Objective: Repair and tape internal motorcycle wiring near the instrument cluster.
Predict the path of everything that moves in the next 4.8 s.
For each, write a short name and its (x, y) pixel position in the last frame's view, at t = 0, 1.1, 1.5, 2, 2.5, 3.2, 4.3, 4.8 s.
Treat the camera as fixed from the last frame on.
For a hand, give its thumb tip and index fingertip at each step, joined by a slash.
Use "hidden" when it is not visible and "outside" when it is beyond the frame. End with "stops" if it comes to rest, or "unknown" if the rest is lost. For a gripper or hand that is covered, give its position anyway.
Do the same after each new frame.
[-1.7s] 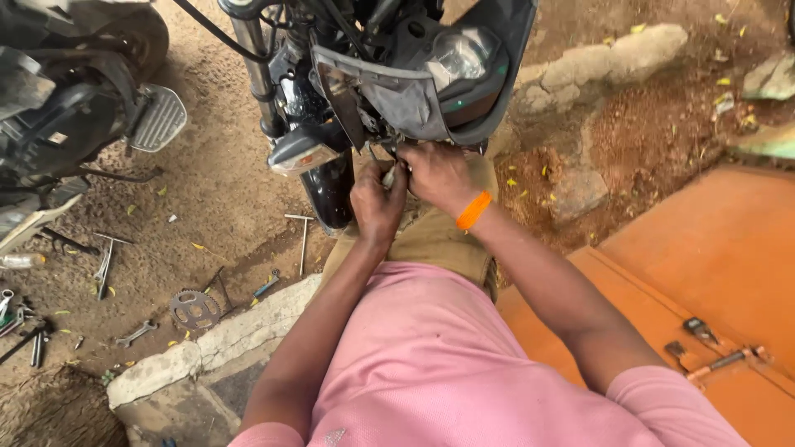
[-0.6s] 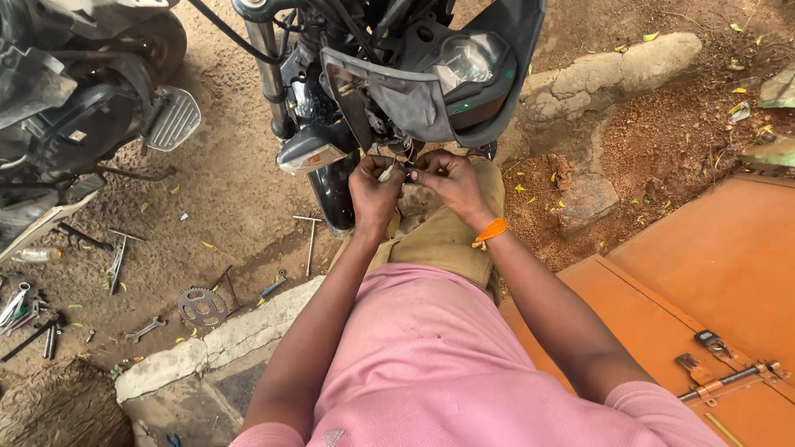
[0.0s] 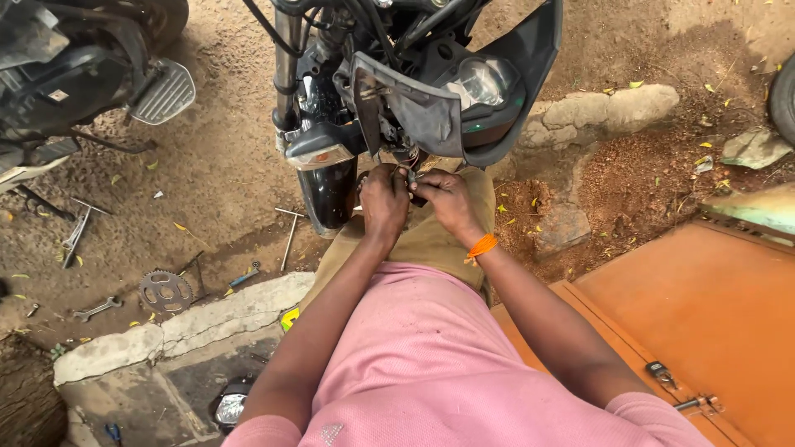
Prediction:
right hand: (414, 187)/(413, 186) (419, 193)/(414, 172) (409, 178)/(406, 164) (410, 179)/(408, 166) (414, 183)/(417, 179) (419, 178)/(420, 177) (411, 179)/(409, 166) (413, 174)/(408, 162)

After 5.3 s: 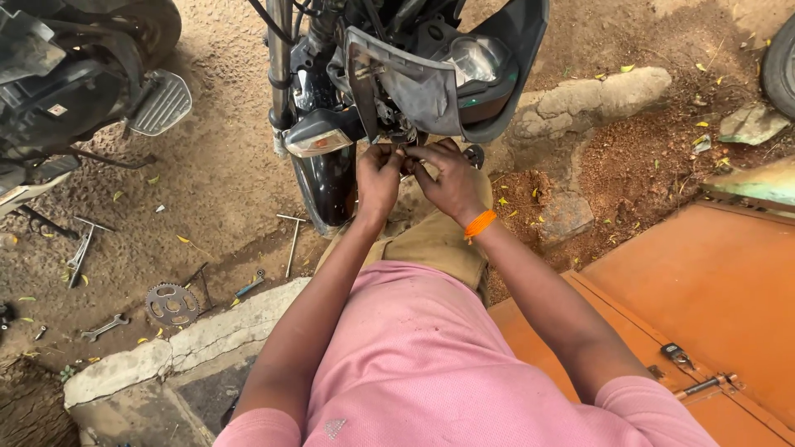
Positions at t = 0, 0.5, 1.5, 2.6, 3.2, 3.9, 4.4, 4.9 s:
bundle of thin motorcycle wires with connector: (404, 148) (410, 145) (385, 151) (378, 147) (387, 146) (388, 152) (386, 148) (377, 152)
thin metal screwdriver: hidden (393, 179) (373, 183) (364, 181) (367, 183) (361, 182) (359, 180) (354, 182)
left hand: (399, 150)/(401, 151) (410, 157)/(410, 160) (373, 156)/(381, 166) (369, 151)/(370, 149) (382, 158)/(380, 164) (379, 157)/(375, 156) (377, 162)/(376, 153) (375, 163)/(375, 160)
right hand: (414, 168)/(406, 150) (430, 154)/(425, 151) (420, 179)/(416, 177) (389, 159)/(381, 152) (389, 161)/(383, 160) (392, 165)/(391, 166) (404, 148)/(390, 157) (383, 177)/(382, 153)

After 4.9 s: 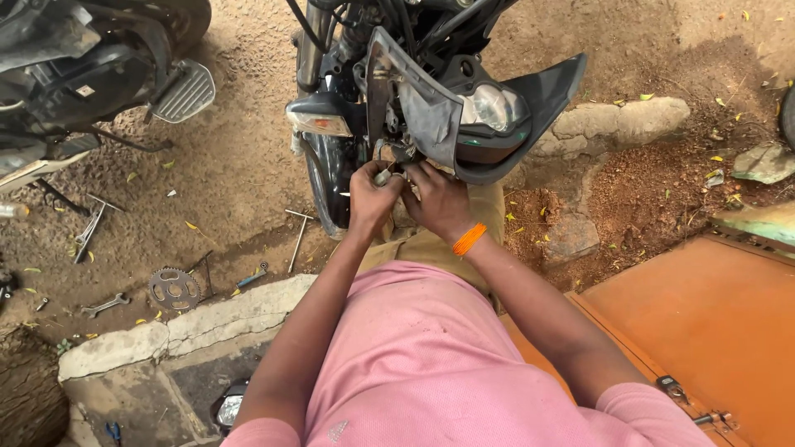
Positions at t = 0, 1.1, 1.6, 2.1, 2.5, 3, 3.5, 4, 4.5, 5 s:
right hand: (403, 188)/(404, 165) (410, 171)/(404, 171) (410, 163)/(411, 169) (422, 174)/(416, 167) (415, 180)/(413, 178) (412, 181)/(411, 180) (418, 191)/(417, 182) (414, 170)/(407, 167) (418, 184)/(402, 159) (408, 190)/(408, 159)

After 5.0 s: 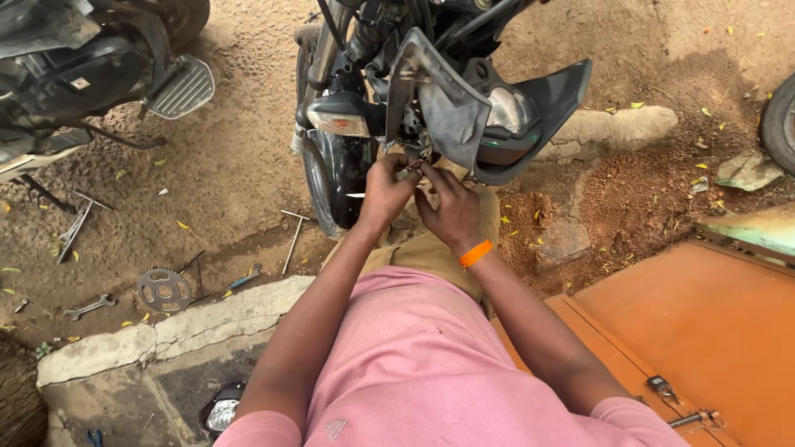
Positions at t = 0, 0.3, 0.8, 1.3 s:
right hand: (419, 191)/(421, 160) (429, 184)/(430, 165) (419, 174)/(418, 182) (418, 171)/(414, 180)

